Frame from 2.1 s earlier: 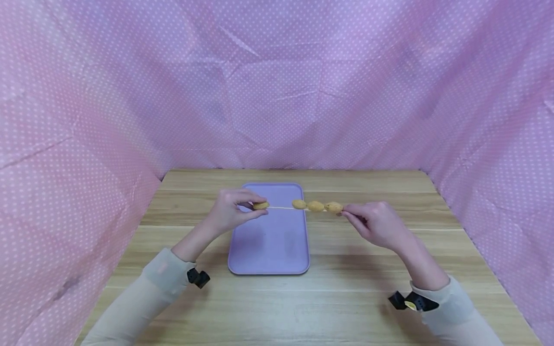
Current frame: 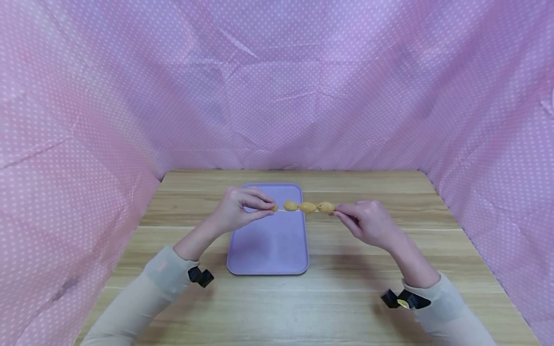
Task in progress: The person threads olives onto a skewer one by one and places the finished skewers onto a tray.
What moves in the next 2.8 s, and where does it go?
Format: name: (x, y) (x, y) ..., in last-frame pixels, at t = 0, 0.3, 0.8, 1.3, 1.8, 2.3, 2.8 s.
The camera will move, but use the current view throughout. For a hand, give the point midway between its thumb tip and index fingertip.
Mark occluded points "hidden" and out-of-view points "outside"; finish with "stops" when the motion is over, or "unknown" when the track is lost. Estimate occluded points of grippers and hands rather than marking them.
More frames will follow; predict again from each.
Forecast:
wooden skewer with olives: (306, 209) (306, 209) (303, 210) (300, 217) (296, 217) (296, 199) (293, 215)
yellow olive: (273, 208) (275, 208) (275, 209) (274, 210) (270, 204) (282, 181) (289, 190)
left hand: (270, 212) (273, 213) (273, 213) (273, 217) (271, 205) (238, 196) (234, 214)
right hand: (334, 218) (334, 219) (330, 220) (326, 235) (320, 237) (310, 230) (292, 236)

